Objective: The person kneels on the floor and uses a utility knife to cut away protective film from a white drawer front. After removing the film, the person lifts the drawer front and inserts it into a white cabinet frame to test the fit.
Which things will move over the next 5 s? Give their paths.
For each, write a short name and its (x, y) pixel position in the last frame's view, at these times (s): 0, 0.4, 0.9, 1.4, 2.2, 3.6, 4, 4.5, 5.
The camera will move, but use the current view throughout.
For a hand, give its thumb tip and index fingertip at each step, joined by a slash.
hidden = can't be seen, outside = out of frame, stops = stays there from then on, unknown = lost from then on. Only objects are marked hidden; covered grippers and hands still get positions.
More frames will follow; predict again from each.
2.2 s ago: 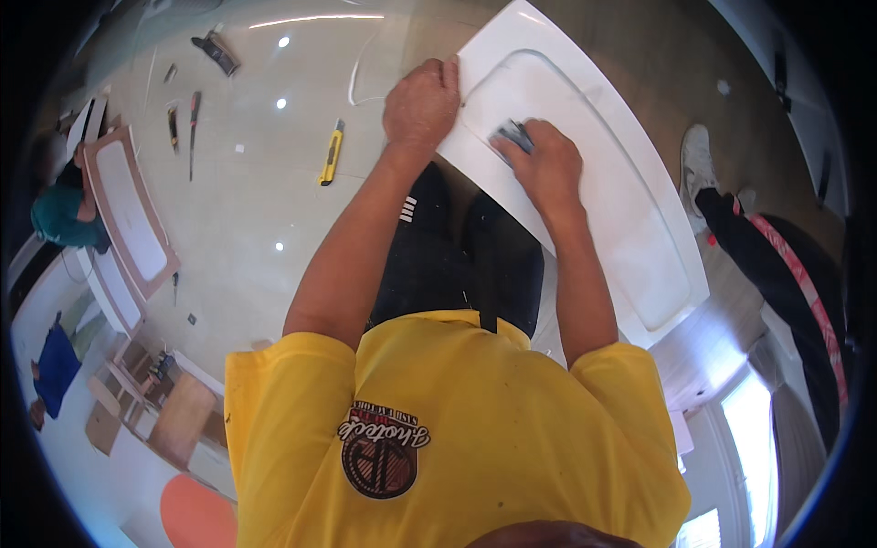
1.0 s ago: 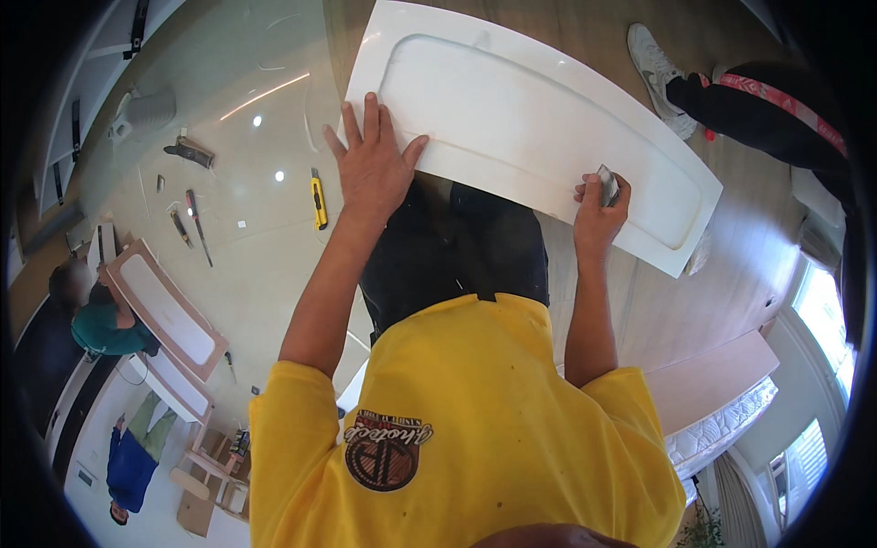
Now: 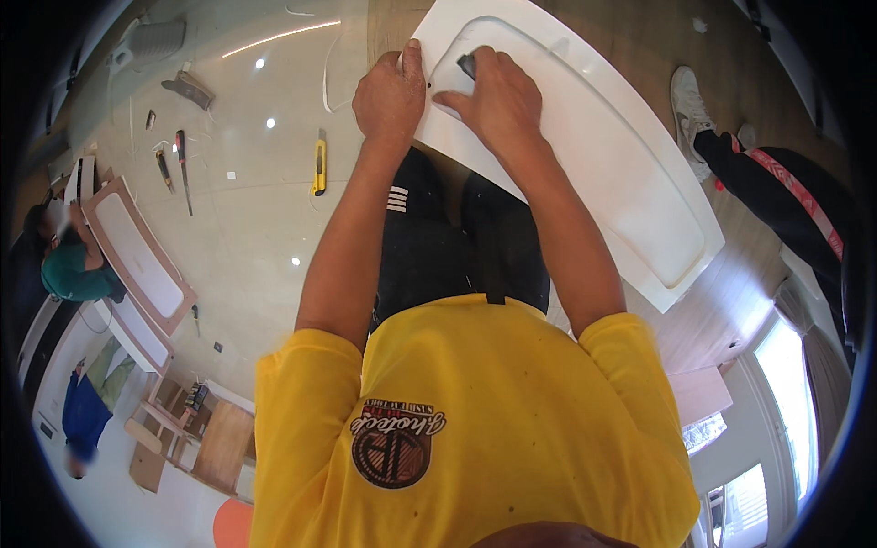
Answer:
folded gray sandpaper: (467, 64) (524, 102) (481, 69) (492, 75) (499, 121) (482, 114) (470, 105) (463, 99) (480, 112)
left hand: (414, 46)/(403, 65) (402, 52)/(402, 64) (394, 54)/(396, 57) stops
right hand: (449, 104)/(482, 75) (489, 122)/(522, 95) (452, 104)/(488, 68) (469, 97)/(496, 68) (487, 122)/(499, 118) (466, 115)/(478, 109) stops

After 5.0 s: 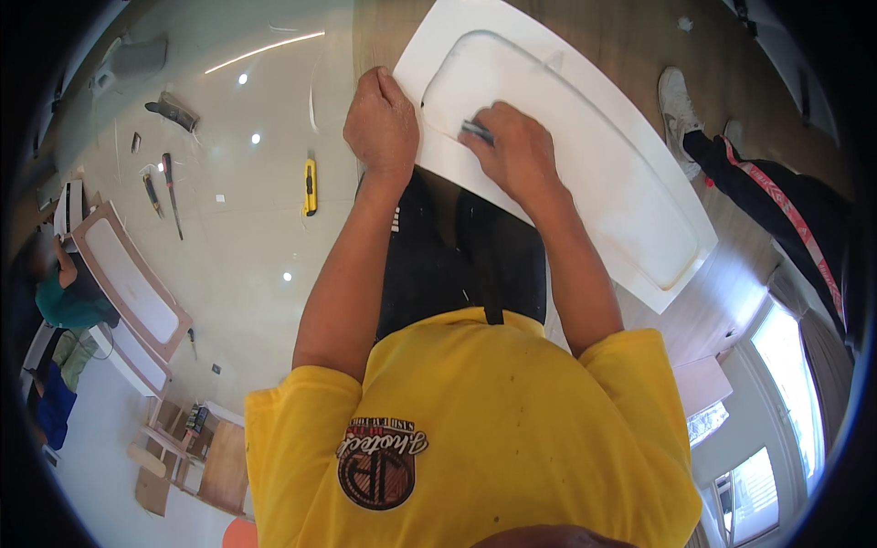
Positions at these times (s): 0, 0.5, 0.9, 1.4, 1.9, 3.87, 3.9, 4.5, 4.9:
folded gray sandpaper: (477, 133) (441, 107) (449, 113) (477, 131) (481, 132) (468, 126) (469, 121) (580, 160) (614, 274)
left hand: (384, 75)/(384, 78) (385, 73)/(383, 75) (386, 74)/(383, 75) (383, 74)/(382, 76) (385, 74)/(383, 76) (388, 77)/(386, 79) (388, 76)/(385, 78) (400, 80)/(390, 65) (479, 143)/(434, 123)
right hand: (459, 131)/(472, 124) (442, 119)/(455, 112) (453, 126)/(464, 121) (464, 133)/(475, 127) (469, 134)/(481, 128) (459, 132)/(469, 120) (459, 130)/(469, 119) (566, 164)/(576, 158) (618, 267)/(617, 260)

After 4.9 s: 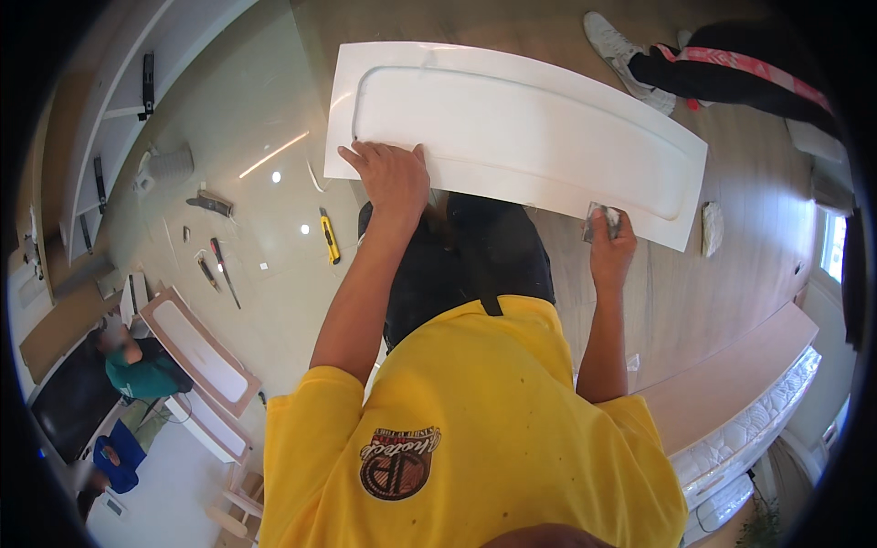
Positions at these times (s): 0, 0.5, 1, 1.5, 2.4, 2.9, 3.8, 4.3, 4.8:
white drawer: (521, 130) (527, 117) (527, 117) (527, 117) (527, 117) (527, 117) (514, 128) (553, 183) (557, 190)
folded gray sandpaper: (602, 221) (617, 246) (496, 233) (426, 178) (406, 94) (417, 89) (428, 107) (459, 198) (456, 209)
left hand: (417, 151)/(381, 150) (577, 324)/(577, 310) (380, 303)/(374, 302) (382, 335)/(372, 326) (367, 313)/(354, 301) (385, 249)/(382, 239) (359, 155)/(360, 153) (423, 242)/(419, 235) (414, 207)/(412, 201)
right hand: (599, 210)/(602, 207) (604, 237)/(610, 224) (495, 244)/(490, 221) (430, 195)/(418, 171) (422, 102)/(394, 82) (400, 104)/(410, 88) (412, 102)/(420, 105) (446, 193)/(460, 194) (442, 214)/(461, 211)

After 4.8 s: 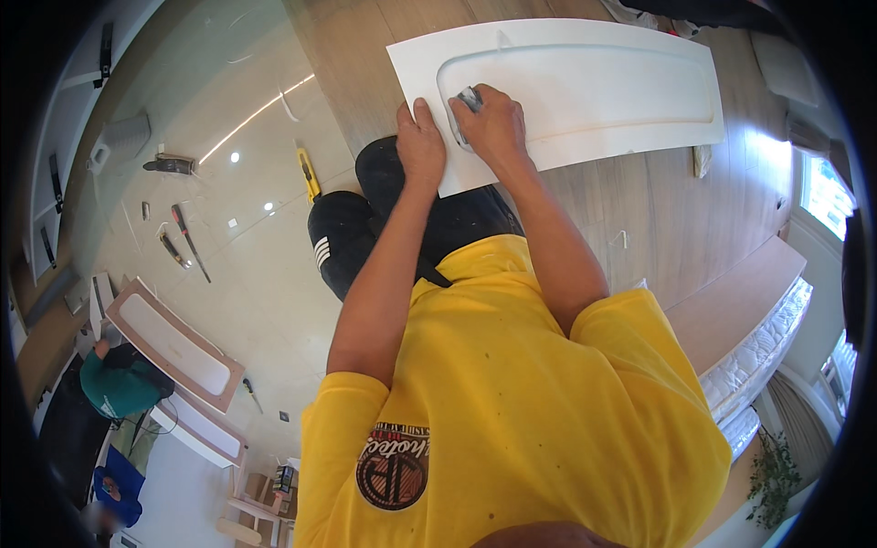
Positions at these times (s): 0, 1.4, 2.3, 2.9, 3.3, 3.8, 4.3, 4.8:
folded gray sandpaper: (469, 100) (461, 82) (465, 91) (466, 79) (463, 94) (465, 79) (465, 71) (467, 86)
right hand: (454, 104)/(472, 104) (445, 85)/(469, 95) stops

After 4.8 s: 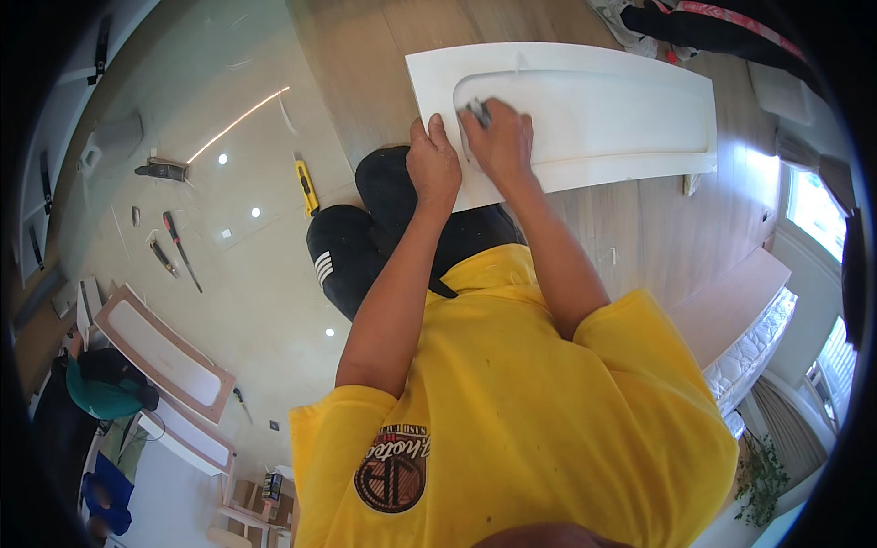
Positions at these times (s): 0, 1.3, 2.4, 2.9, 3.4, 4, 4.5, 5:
folded gray sandpaper: (477, 111) (478, 102) (478, 96) (478, 94) (507, 147) (505, 197) (496, 173) (498, 188)
left hand: (436, 116)/(429, 122) (437, 116)/(429, 123) (437, 114)/(431, 122) (440, 115)/(434, 122) (435, 117)/(427, 118) (360, 252)/(359, 248) (412, 187)/(406, 180) (451, 145)/(430, 124)
right hand: (462, 110)/(481, 118) (462, 107)/(481, 114) (466, 105)/(481, 112) (467, 110)/(483, 119) (499, 135)/(513, 140) (488, 199)/(492, 158) (492, 176)/(480, 145) (486, 197)/(490, 165)

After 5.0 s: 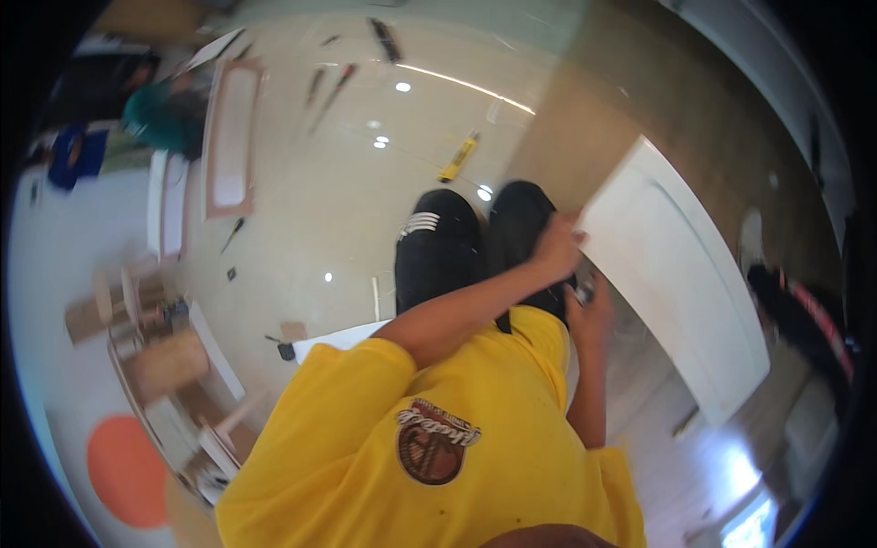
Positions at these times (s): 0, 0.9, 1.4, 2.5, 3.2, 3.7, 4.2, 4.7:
white drawer: (678, 274) (678, 274) (678, 274) (678, 274) (678, 274) (678, 274) (678, 274) (671, 248)
folded gray sandpaper: (582, 292) (508, 169) (465, 160) stops
left hand: (581, 238)/(582, 212) (401, 272)/(392, 261) (394, 256)/(395, 249) (284, 232)/(264, 194) (401, 242)/(395, 234) (442, 209)/(442, 195) (593, 141)/(585, 117) (605, 116)/(589, 119)
right hand: (567, 291)/(590, 275) (513, 176)/(526, 164) (486, 241)/(503, 214) (494, 234)/(507, 211) (522, 253)/(535, 238) (683, 290)/(696, 292) (696, 304)/(712, 310) (737, 359)/(732, 381)

